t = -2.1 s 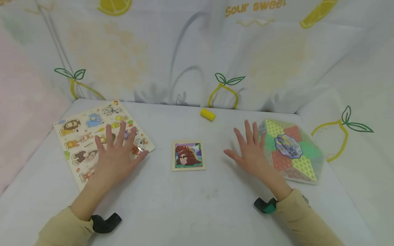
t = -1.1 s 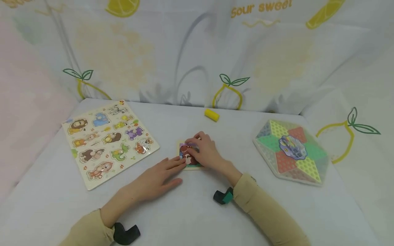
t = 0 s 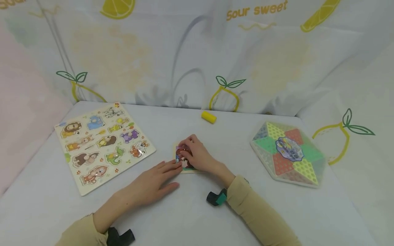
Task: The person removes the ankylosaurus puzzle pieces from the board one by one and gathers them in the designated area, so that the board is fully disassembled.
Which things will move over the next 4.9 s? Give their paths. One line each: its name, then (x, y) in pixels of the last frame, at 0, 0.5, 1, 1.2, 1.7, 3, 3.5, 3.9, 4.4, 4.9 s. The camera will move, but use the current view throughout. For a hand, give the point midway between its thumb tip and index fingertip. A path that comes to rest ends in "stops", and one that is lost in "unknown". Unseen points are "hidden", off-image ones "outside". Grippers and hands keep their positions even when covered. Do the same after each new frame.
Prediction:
small square wooden dinosaur puzzle board: (188, 159) (188, 159) (188, 159) (188, 159) (187, 159) (179, 160) stops
purple and brown corner puzzle piece: (180, 149) (180, 149) (180, 149) (180, 149) (182, 146) (204, 140) (205, 143) stops
right hand: (176, 149) (176, 150) (176, 150) (177, 150) (177, 148) (199, 141) (201, 143) stops

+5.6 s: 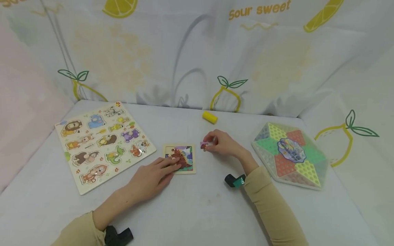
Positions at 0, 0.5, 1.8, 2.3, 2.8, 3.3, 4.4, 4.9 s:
purple and brown edge puzzle piece: (180, 150) (180, 150) (179, 149) (179, 149) (179, 148) (180, 147) (217, 140) (214, 145)
right hand: (202, 145) (185, 140) (176, 152) (177, 151) (176, 151) (176, 148) (215, 141) (213, 144)

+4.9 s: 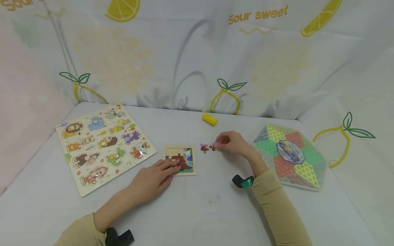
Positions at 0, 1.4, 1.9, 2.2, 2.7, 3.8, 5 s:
left hand: (173, 174) (173, 174) (173, 174) (175, 174) (182, 173) stops
right hand: (213, 146) (213, 146) (213, 146) (206, 139) (187, 149) (185, 154) (185, 153)

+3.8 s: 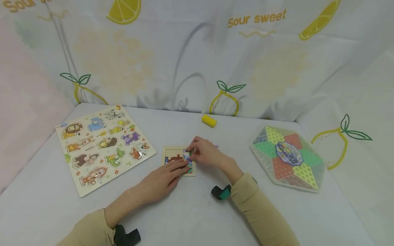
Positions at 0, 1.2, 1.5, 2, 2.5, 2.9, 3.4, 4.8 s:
lavender, white and green corner puzzle piece: (188, 152) (188, 152) (188, 152) (188, 150) (202, 140) (221, 143) (228, 148) (227, 149)
right hand: (184, 155) (185, 154) (184, 154) (184, 152) (198, 142) (219, 140) (226, 146) (224, 146)

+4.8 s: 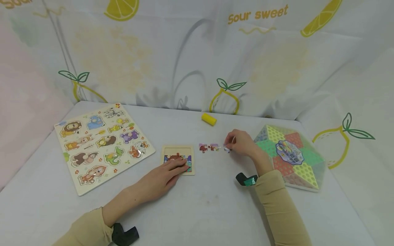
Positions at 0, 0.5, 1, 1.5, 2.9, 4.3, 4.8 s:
right hand: (224, 145) (226, 148) (226, 147) (226, 148) (223, 145) (166, 153) (167, 155)

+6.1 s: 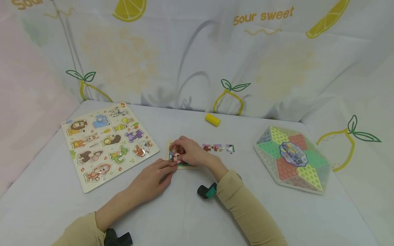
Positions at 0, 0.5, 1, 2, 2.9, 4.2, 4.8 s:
blue and brown edge puzzle piece: (174, 154) (173, 154) (175, 152) (206, 156) (207, 157) (207, 157) hidden
right hand: (171, 154) (170, 153) (173, 150) (205, 157) (206, 157) (206, 157) (183, 148)

